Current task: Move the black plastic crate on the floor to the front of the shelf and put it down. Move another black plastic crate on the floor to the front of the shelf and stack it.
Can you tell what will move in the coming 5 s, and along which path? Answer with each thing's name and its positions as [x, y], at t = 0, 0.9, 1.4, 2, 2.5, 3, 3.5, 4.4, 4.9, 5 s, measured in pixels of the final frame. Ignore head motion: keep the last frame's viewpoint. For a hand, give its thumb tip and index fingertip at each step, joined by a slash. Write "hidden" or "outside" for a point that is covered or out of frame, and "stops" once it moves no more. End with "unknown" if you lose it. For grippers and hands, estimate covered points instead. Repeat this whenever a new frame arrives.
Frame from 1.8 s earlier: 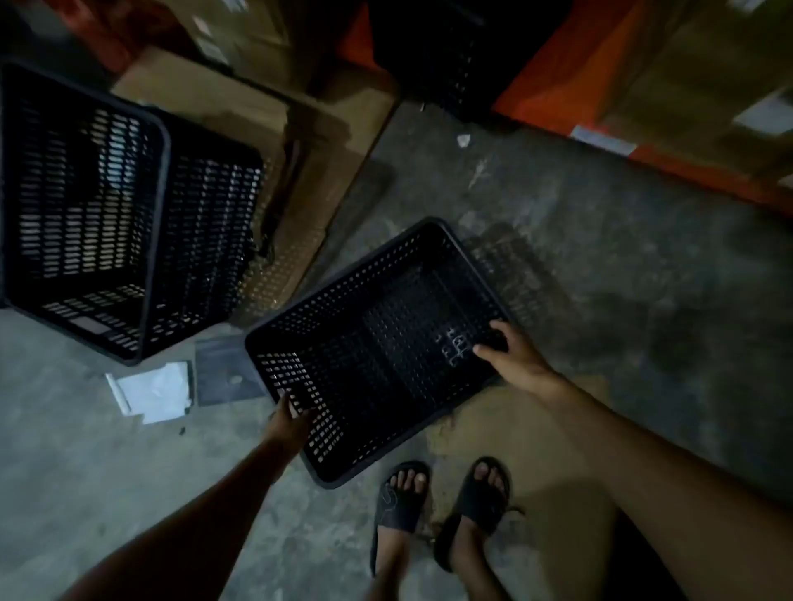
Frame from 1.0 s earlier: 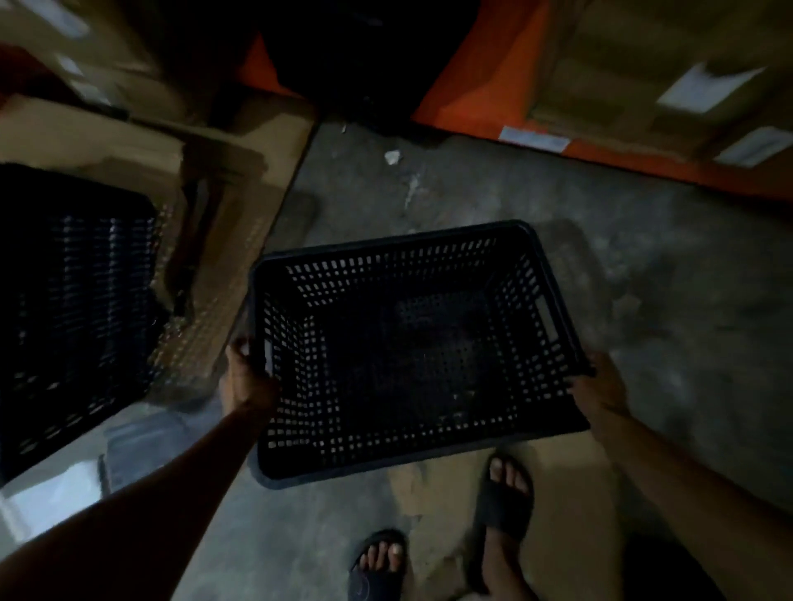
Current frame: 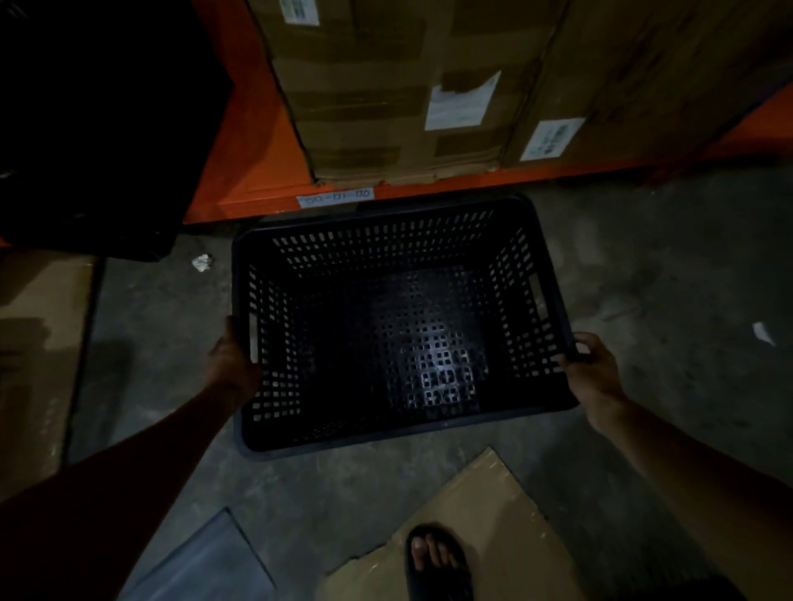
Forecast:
black perforated plastic crate: [403, 325] [352, 274] [352, 274] [352, 274] [352, 274] hidden hidden hidden hidden hidden
black perforated plastic crate: hidden outside outside outside hidden hidden [439, 344] [410, 258] [401, 264] [400, 258]
left hand: [265, 362]/[241, 319] outside outside outside unknown
right hand: [557, 356]/[560, 339] outside outside outside unknown

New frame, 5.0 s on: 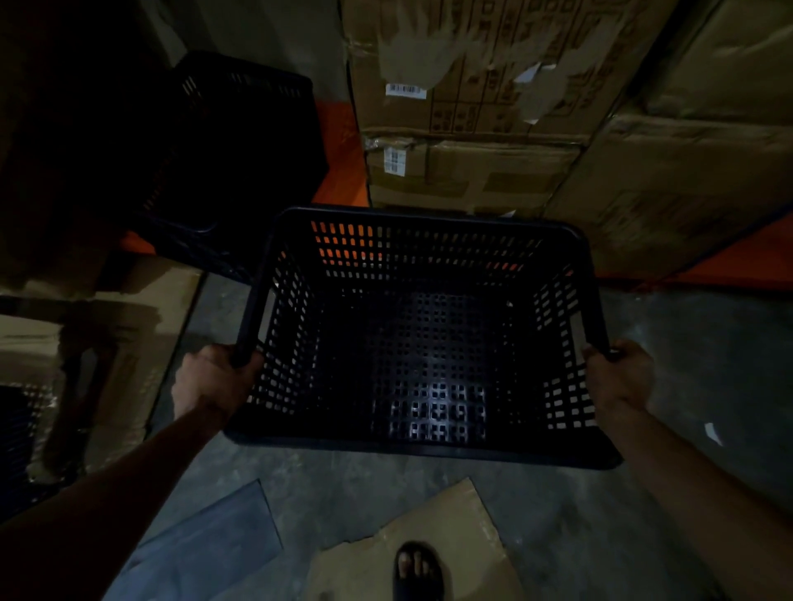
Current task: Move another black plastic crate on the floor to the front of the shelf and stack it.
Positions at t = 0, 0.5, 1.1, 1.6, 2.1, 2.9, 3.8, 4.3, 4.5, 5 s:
black perforated plastic crate: [428, 338] [435, 335] [436, 336] [434, 347] [439, 337] [438, 336] [438, 338] [434, 368] stops
left hand: [262, 350]/[240, 360] [270, 353]/[257, 363] [275, 364]/[255, 352] [274, 375]/[256, 344] [271, 363]/[262, 351] [275, 357]/[253, 342] [269, 363]/[249, 340] [273, 314]/[240, 303] [208, 257]/[194, 272] [162, 218]/[167, 249]
right hand: [585, 345]/[594, 346] [593, 342]/[601, 342] [589, 359]/[606, 338] [594, 371]/[621, 341] [595, 359]/[607, 351] [593, 356]/[612, 344] [592, 361]/[618, 346] [481, 309]/[508, 271] [362, 248]/[378, 220] [231, 181]/[255, 173]

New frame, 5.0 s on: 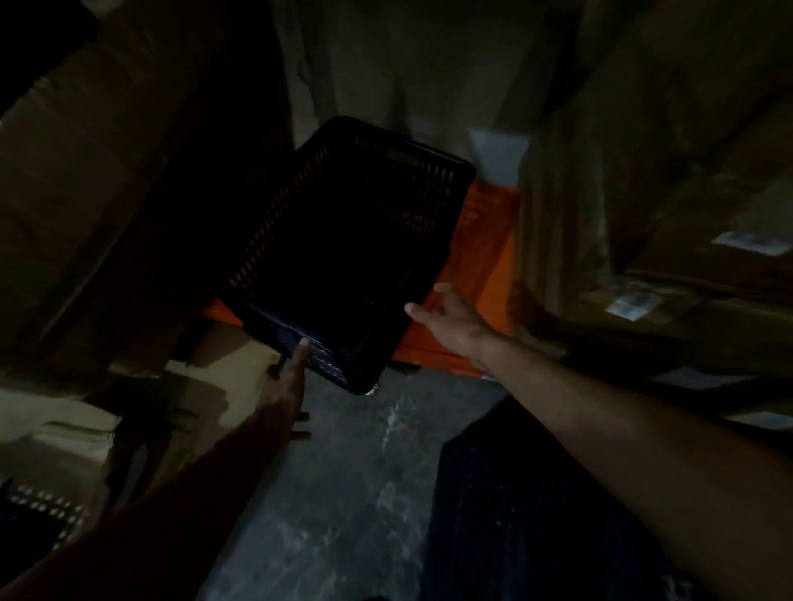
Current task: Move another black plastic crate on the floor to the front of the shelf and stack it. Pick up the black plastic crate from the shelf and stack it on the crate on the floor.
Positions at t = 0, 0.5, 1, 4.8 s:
black perforated plastic crate: [347, 248] [349, 254] [281, 300] hidden
left hand: [306, 338]/[289, 365] [326, 333]/[324, 330] [250, 452]/[240, 418] unknown
right hand: [409, 301]/[428, 285] [371, 314]/[394, 296] [340, 396]/[376, 332] unknown

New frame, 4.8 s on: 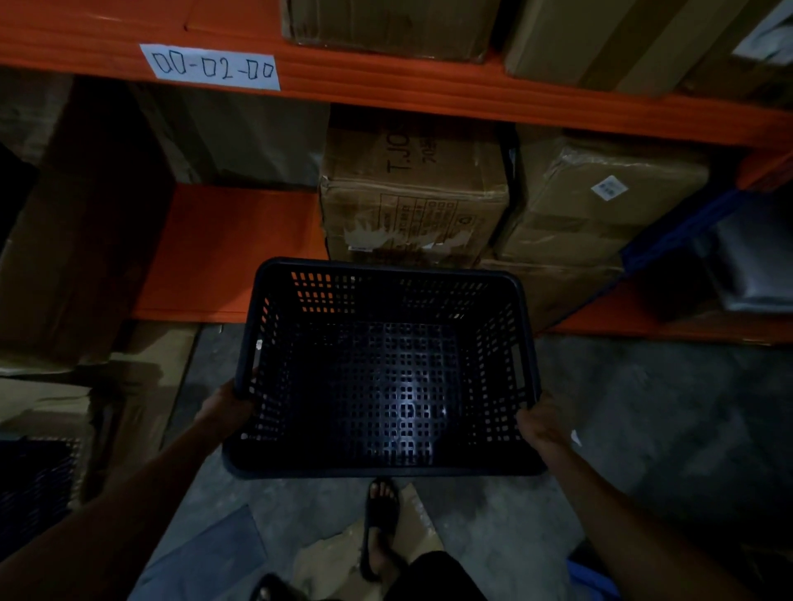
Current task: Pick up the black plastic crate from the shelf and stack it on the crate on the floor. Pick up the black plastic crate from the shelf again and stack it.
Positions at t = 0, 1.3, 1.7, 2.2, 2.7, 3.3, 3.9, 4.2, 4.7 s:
black perforated plastic crate: [387, 369] [376, 465] stops
black perforated plastic crate: outside outside outside outside outside outside [132, 286] [256, 288] [402, 297]
left hand: [252, 399]/[247, 392] outside outside outside outside outside outside outside outside
right hand: [521, 416]/[531, 402] [158, 341]/[172, 295] outside outside outside outside [137, 404]/[152, 382] [454, 473]/[447, 448] [737, 492]/[754, 510]

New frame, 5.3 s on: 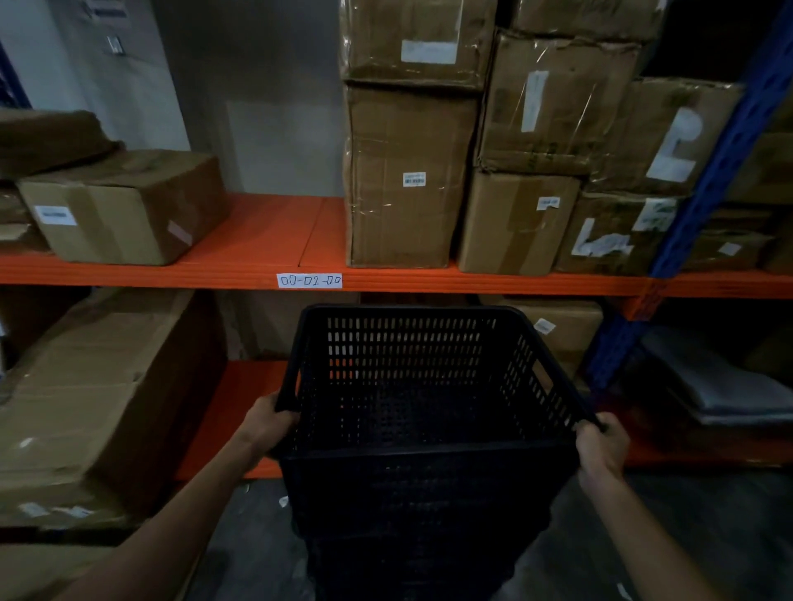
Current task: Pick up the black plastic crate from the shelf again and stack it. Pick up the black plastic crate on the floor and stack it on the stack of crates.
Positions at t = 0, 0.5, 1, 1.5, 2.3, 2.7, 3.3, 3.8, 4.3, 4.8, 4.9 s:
black perforated plastic crate: [428, 415] [426, 411] [429, 413] [424, 414] [426, 420] [439, 384] stops
left hand: [293, 421]/[299, 409] [285, 418]/[293, 405] [301, 419]/[306, 410] [299, 418]/[303, 407] [309, 408]/[289, 370] [231, 421]/[227, 404] outside outside outside outside outside
right hand: [578, 429]/[579, 427] [577, 426]/[580, 424] [585, 433]/[589, 425] [580, 434]/[586, 432] [563, 420]/[579, 399] [378, 409]/[377, 398] outside outside outside outside outside

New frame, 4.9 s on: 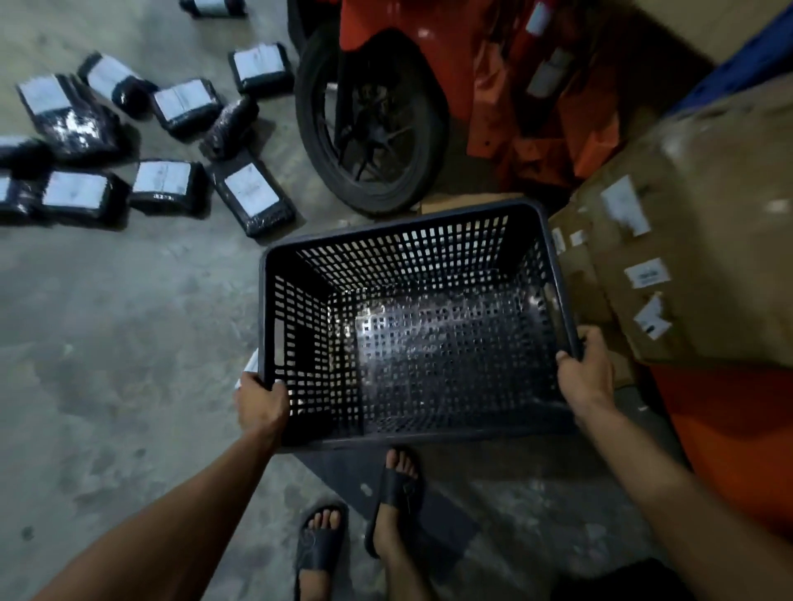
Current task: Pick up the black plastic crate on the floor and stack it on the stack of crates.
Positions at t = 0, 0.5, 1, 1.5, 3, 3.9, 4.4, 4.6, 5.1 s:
black perforated plastic crate: [419, 328] [786, 421] hidden hidden hidden hidden hidden hidden hidden
left hand: [280, 385]/[269, 386] [78, 382]/[97, 356] unknown

